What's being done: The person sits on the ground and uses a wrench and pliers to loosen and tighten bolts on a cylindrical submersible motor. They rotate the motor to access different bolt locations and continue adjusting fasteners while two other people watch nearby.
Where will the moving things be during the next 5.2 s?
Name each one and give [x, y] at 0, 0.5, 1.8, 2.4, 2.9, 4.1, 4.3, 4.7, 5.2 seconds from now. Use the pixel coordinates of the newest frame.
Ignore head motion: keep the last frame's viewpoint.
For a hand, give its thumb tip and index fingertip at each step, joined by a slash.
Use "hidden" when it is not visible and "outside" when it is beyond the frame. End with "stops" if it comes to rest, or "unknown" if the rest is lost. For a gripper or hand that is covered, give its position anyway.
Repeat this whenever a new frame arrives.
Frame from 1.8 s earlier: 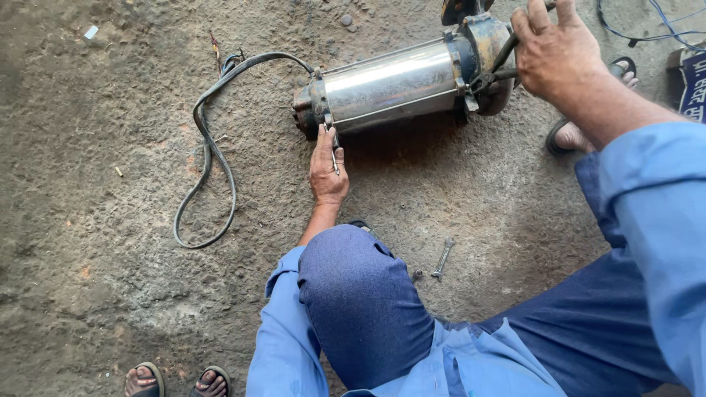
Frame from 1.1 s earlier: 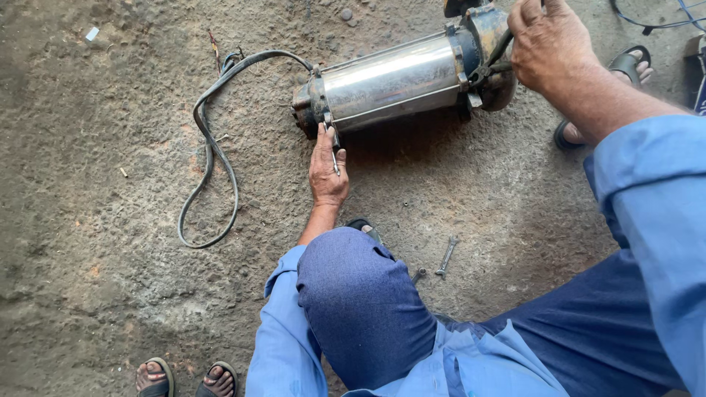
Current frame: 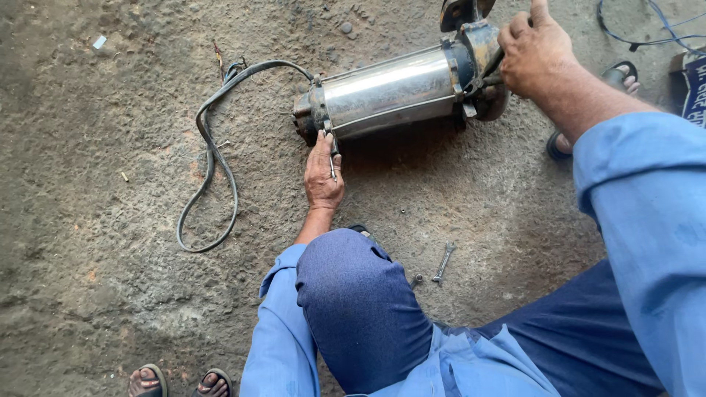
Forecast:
small silver open-end wrench: [331, 161] [308, 104] [328, 147] [322, 146] [329, 147] [331, 158] [302, 128] [327, 156] [307, 109]
dark-handled pliers: [489, 69] [491, 99] [500, 86] [488, 87] [496, 90] [487, 79] [488, 95] [491, 87] [488, 99]
left hand: [336, 155]/[329, 134] [323, 110]/[315, 118] [333, 142]/[330, 131] [328, 139]/[327, 128] [332, 142]/[330, 131] [335, 151]/[330, 133] [316, 122]/[317, 122] [331, 144]/[325, 130] [321, 112]/[318, 118]
right hand: [527, 78]/[518, 56] [515, 113]/[523, 90] [532, 89]/[547, 82] [512, 95]/[523, 71] [530, 96]/[534, 78] [513, 85]/[515, 64] [512, 103]/[523, 83] [528, 91]/[526, 69] [519, 108]/[521, 87]

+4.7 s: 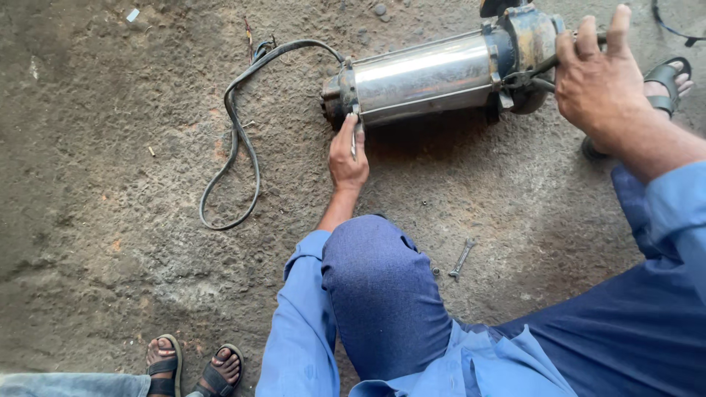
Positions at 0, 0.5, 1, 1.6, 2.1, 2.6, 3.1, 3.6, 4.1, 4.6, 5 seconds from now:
small silver open-end wrench: [354, 141] [335, 92] [339, 91] [332, 97] [353, 140] [341, 119] [351, 137] [344, 134] [342, 132] [340, 133] [336, 133]
dark-handled pliers: [535, 76] [530, 89] [527, 90] [532, 78] [531, 75] [525, 148] [491, 207] stops
left hand: [359, 129]/[354, 114] [350, 95]/[346, 102] [351, 98]/[345, 101] [345, 103]/[346, 109] [357, 122]/[356, 118] [348, 115]/[349, 117] [358, 128]/[351, 113] [353, 123]/[348, 112] [352, 121]/[348, 110] [351, 121]/[347, 112] [346, 121]/[345, 112]
right hand: [576, 83]/[575, 59] [563, 101]/[566, 78] [548, 106]/[566, 79] [566, 93]/[574, 74] [573, 84]/[579, 67] [519, 184]/[531, 176] [509, 86]/[507, 78] [509, 90]/[508, 85] [507, 86]/[508, 87] [513, 90]/[512, 88] [512, 92]/[512, 86]

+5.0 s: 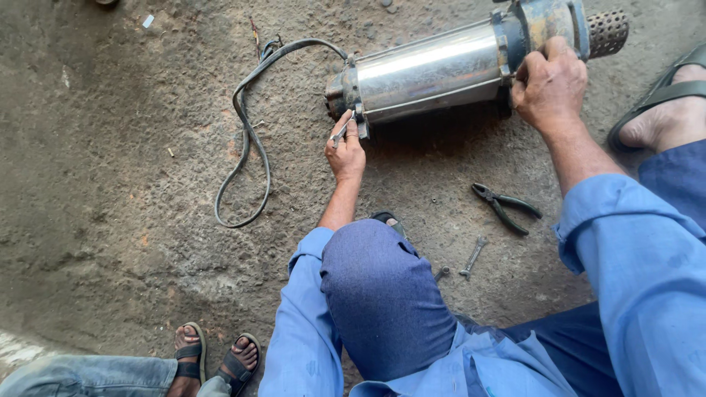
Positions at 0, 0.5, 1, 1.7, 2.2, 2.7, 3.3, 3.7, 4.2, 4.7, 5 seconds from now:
small silver open-end wrench: [341, 132] [341, 132] [342, 131] [347, 132] [350, 130] [349, 129] [350, 128] [347, 129] [343, 129] [343, 125] [338, 106]
right hand: [525, 83]/[526, 77] [524, 83]/[519, 70] [518, 78]/[518, 75] [521, 78]/[522, 66] [527, 72]/[521, 60] [524, 71]/[521, 65] [519, 75]/[519, 62] [520, 76]/[518, 65] stops

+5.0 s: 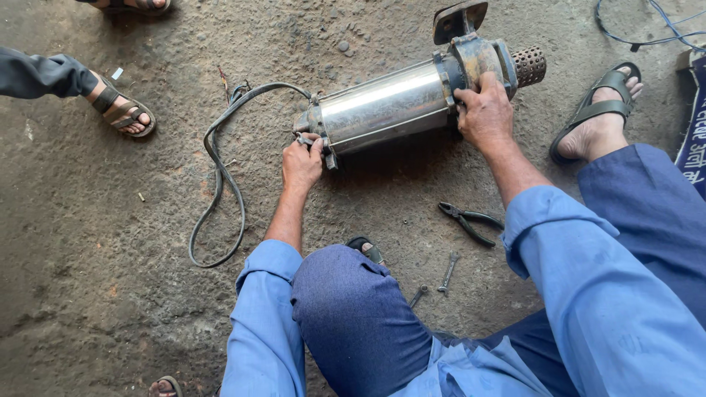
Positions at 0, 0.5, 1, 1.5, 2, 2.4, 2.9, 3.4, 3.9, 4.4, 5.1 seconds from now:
small silver open-end wrench: [306, 141] [305, 143] [306, 146] [296, 147] [323, 146] [334, 146] [341, 148] [340, 143] [344, 140] [346, 139] [355, 135]
left hand: [320, 140]/[319, 141] [320, 141]/[319, 142] [320, 142]/[319, 141] [303, 141]/[305, 146] [339, 155]/[331, 141] [342, 143]/[341, 139] [349, 144]/[349, 137] [351, 141]/[350, 141] [360, 148]/[357, 141] [366, 144]/[360, 135] [373, 139]/[367, 135]

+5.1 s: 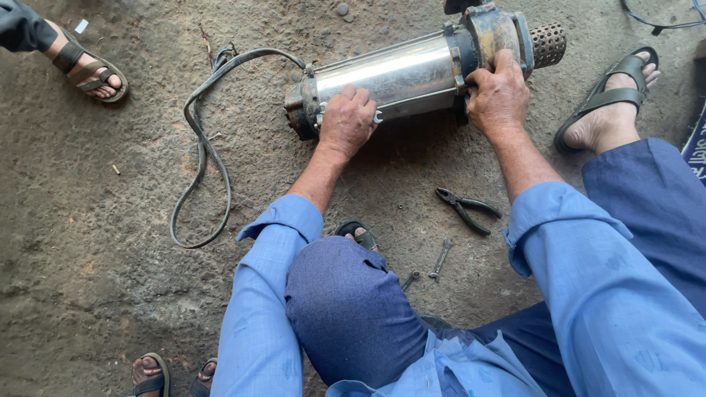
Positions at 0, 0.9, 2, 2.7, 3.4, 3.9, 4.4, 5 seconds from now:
small silver open-end wrench: [352, 112] [359, 109] [365, 115] [357, 111] [294, 138] [218, 174] [320, 233] [354, 177]
long thin metal tie bolt: [394, 104] [394, 107] [393, 105] [394, 104] [359, 119] [270, 146] [373, 224] [405, 212]
left hand: [371, 118]/[366, 113] [371, 108]/[372, 110] [373, 112]/[376, 116] [370, 112]/[370, 111] [296, 141]/[289, 119] [213, 179]/[218, 170] [322, 236]/[321, 228] [361, 182]/[349, 176]
right hand: [473, 87]/[472, 85] [471, 88]/[470, 86] [471, 88]/[468, 85] [473, 88]/[473, 86] [434, 206]/[433, 203] [436, 199]/[437, 193] [444, 220]/[443, 212] [435, 199]/[439, 185]

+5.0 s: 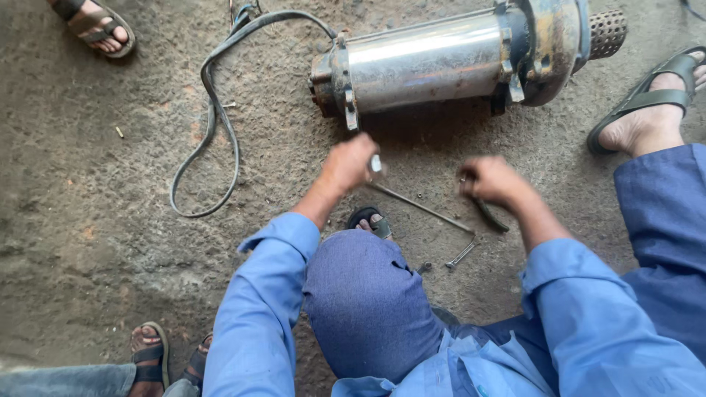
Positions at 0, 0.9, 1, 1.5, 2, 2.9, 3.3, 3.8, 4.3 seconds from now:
cylindrical steel submersible motor: [457, 60] [456, 58] [456, 58] [447, 63] [447, 126] [455, 98] [450, 62] [428, 8] outside
small silver open-end wrench: [375, 163] hidden hidden hidden hidden [335, 173] [322, 130] [298, 47] [287, 3]
left hand: [382, 169]/[369, 161] [368, 116]/[365, 129] [366, 119]/[362, 129] [354, 115]/[344, 123] [364, 181]/[350, 180] [353, 165]/[339, 168] [336, 118]/[321, 123] [306, 38]/[300, 42] outside
right hand: [458, 193]/[463, 178] [481, 96]/[481, 93] [485, 92]/[477, 94] [476, 106]/[485, 119] [481, 170]/[484, 176] [492, 135]/[504, 145] [506, 54]/[532, 82] outside outside

